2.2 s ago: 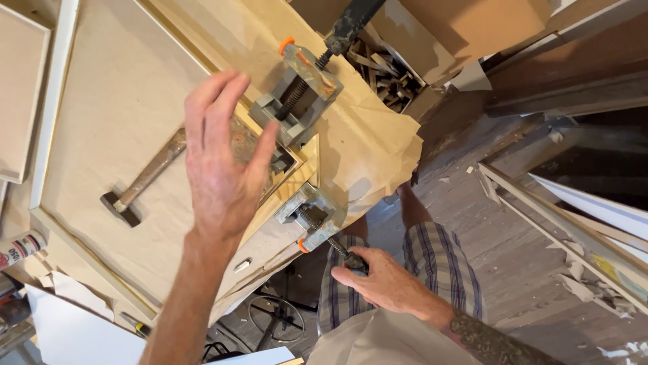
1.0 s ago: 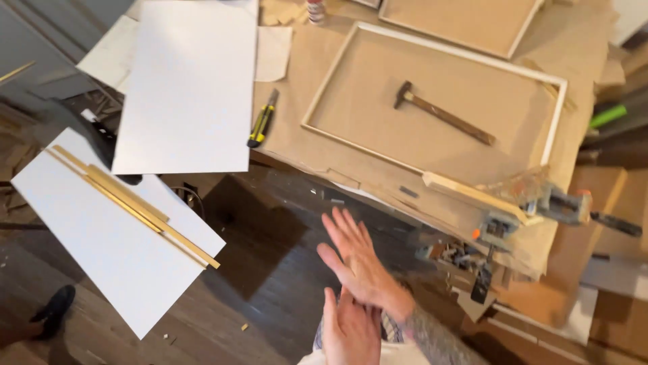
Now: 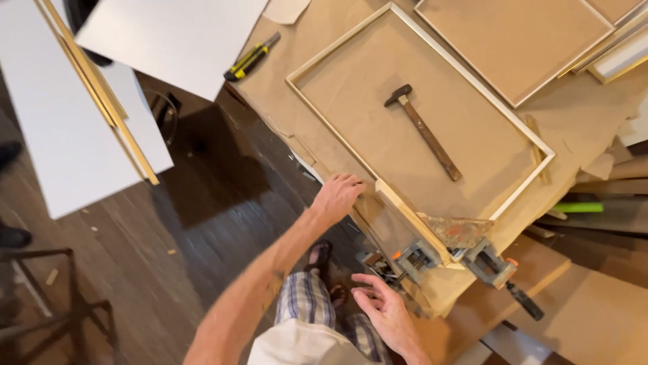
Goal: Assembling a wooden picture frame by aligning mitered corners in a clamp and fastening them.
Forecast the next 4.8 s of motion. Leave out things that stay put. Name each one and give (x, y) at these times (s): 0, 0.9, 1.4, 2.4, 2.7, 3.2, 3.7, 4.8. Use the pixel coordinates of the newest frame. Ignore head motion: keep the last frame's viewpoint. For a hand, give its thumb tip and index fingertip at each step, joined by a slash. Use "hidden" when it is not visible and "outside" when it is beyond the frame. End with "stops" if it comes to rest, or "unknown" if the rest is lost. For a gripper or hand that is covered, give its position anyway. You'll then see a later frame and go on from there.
small gray strip of nails: (358, 193) (363, 203) (363, 202) (342, 194) (355, 194) (372, 188) (370, 185) (367, 189)
left hand: (347, 197)/(361, 191) (359, 204)/(364, 192) (358, 199)/(361, 188) (341, 196)/(342, 188) (354, 197)/(350, 190) (368, 187)/(368, 186) (367, 186)/(369, 183) (467, 305)/(465, 299)
right hand: (356, 293)/(350, 281) (373, 213)/(370, 201) (371, 205)/(366, 209) (343, 203)/(341, 190) (356, 205)/(357, 192) (376, 201)/(380, 185) (395, 196)/(389, 193) (462, 312)/(460, 305)

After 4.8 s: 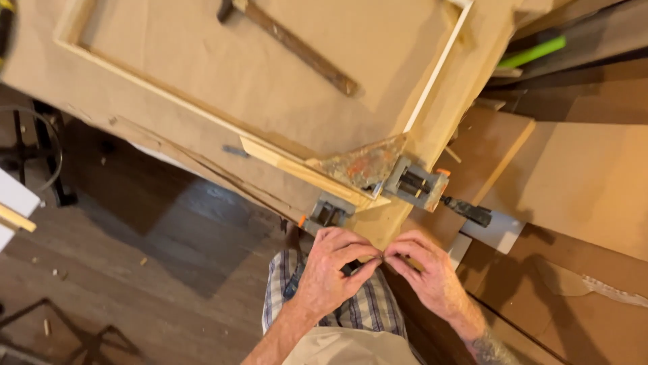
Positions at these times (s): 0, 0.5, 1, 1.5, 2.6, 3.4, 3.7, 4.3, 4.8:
wooden-handled hammer: (287, 41) (287, 41) (287, 41) (287, 41) (287, 41) (287, 41) (309, 44) (460, 236) (421, 251)
left hand: (382, 260)/(379, 252) (379, 231)/(380, 228) (362, 180)/(358, 191) (360, 179)/(359, 199) (363, 182)/(364, 195) (374, 196)/(373, 195) (370, 196)/(371, 200) (374, 198)/(369, 196) (367, 193)/(367, 199)
right hand: (388, 259)/(385, 251) (394, 235)/(389, 230) (386, 194)/(384, 185) (382, 194)/(379, 185) (382, 193)/(381, 185) (379, 106)/(380, 88) (319, 64)/(322, 44) (439, 284)/(439, 263) (429, 300)/(435, 273)

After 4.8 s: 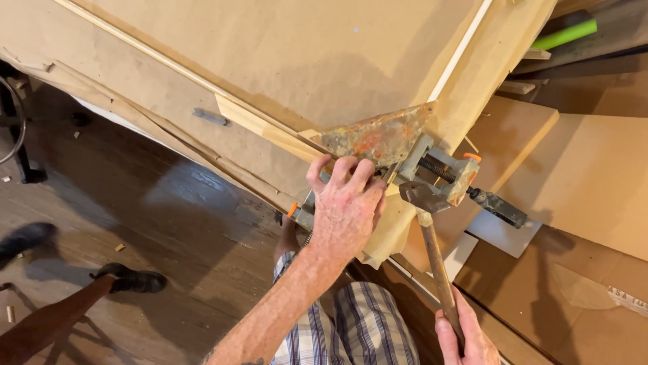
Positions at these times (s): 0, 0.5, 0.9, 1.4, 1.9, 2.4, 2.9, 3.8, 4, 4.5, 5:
wooden-handled hammer: (435, 259) (425, 256) (437, 258) (438, 258) (457, 268) (482, 287) (461, 266) (489, 277) (475, 258) (477, 262) (464, 255)
left hand: (375, 185)/(374, 191) (371, 186)/(373, 190) (372, 185)/(373, 190) (373, 187)/(373, 191) (379, 193)/(377, 182) (387, 203)/(397, 131) (387, 203)/(394, 129) (379, 201)/(393, 130) stops
right hand: (443, 320)/(450, 287) (437, 317)/(444, 281) (441, 317)/(449, 283) (441, 316)/(450, 284) (467, 339)/(473, 304) (496, 364)/(481, 346) (471, 344)/(455, 332) (468, 340)/(460, 329) (462, 336)/(452, 327) (458, 328)/(453, 324) (460, 324)/(451, 316)

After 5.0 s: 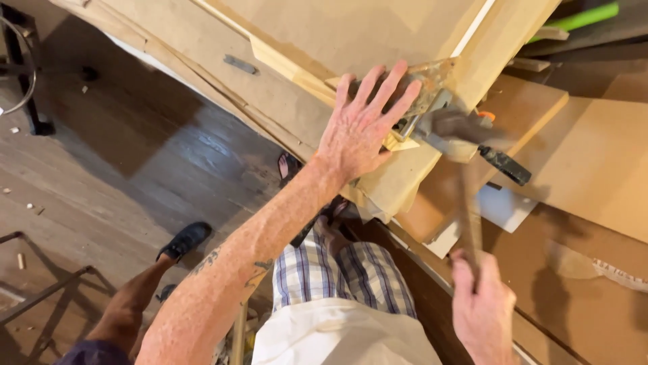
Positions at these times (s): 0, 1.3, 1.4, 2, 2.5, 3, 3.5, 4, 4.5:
wooden-handled hammer: (468, 203) outside stops
black clamp screw handle: (303, 233) (303, 233) (300, 239) (310, 191) (313, 190) (303, 211) (299, 218) (294, 222) (296, 225)
black clamp screw handle: (506, 166) (506, 166) (506, 166) (479, 151) (484, 145) (482, 158) (500, 175) (497, 174) (506, 179)
left hand: (389, 154)/(413, 81) (343, 190)/(321, 192) (316, 190)/(300, 178) (334, 193)/(317, 210) (336, 191)/(312, 212) (337, 209)/(312, 230) (317, 228)/(299, 217) (309, 226)/(298, 217) (289, 214)/(307, 240)
right hand: (458, 262)/(450, 258) outside (511, 73)/(498, 79) (463, 155)/(478, 166) (482, 149)/(483, 154) (487, 164)/(487, 167) (511, 158)/(485, 182) (508, 169)/(497, 174) (496, 192)/(512, 175)

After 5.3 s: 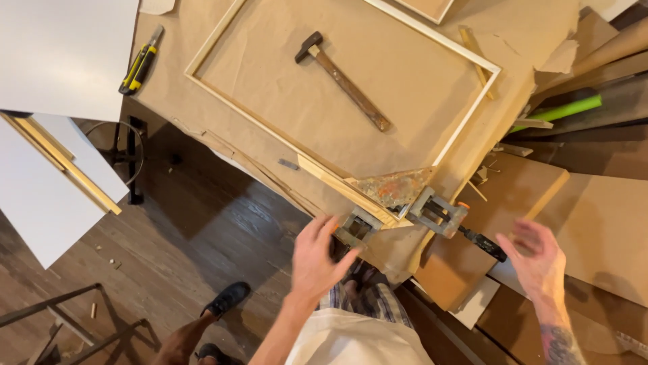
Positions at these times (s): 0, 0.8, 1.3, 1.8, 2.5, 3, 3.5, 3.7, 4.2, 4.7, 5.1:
gold wooden picture frame: (342, 86) (342, 86) (334, 75) outside outside outside outside outside outside outside outside
paint-stained triangular plate: (393, 189) (395, 156) (389, 145) stops
left hand: (360, 248)/(338, 218) (366, 206)/(353, 173) (374, 203)/(356, 196) (286, 11)/outside unknown
right hand: (494, 240)/(509, 220) (408, 178)/(391, 138) (448, 162)/(424, 148) (536, 14)/outside unknown

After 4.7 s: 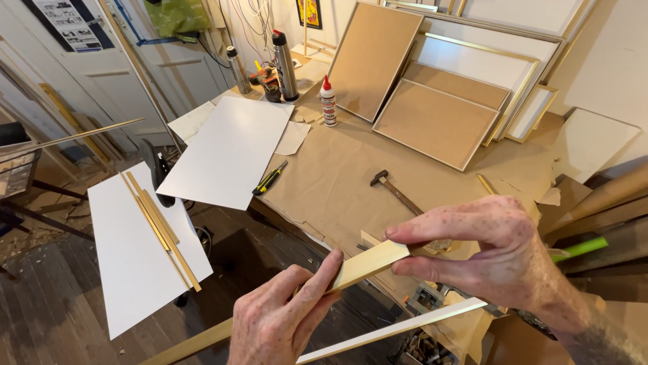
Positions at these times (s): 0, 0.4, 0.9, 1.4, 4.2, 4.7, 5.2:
gold wooden picture frame: (319, 324) (337, 331) (336, 333) (319, 330) (212, 304) (247, 285) (291, 284)
left hand: (333, 289)/(335, 249) (343, 291)/(345, 249) (347, 305)/(350, 264) (344, 310)/(346, 273) unknown
right hand: (395, 270)/(393, 235) (389, 249)/(397, 237) (543, 241)/(523, 267) (405, 290)/(431, 233) (349, 206)/(351, 178) (306, 219)/(330, 186) (248, 257)/(256, 227)

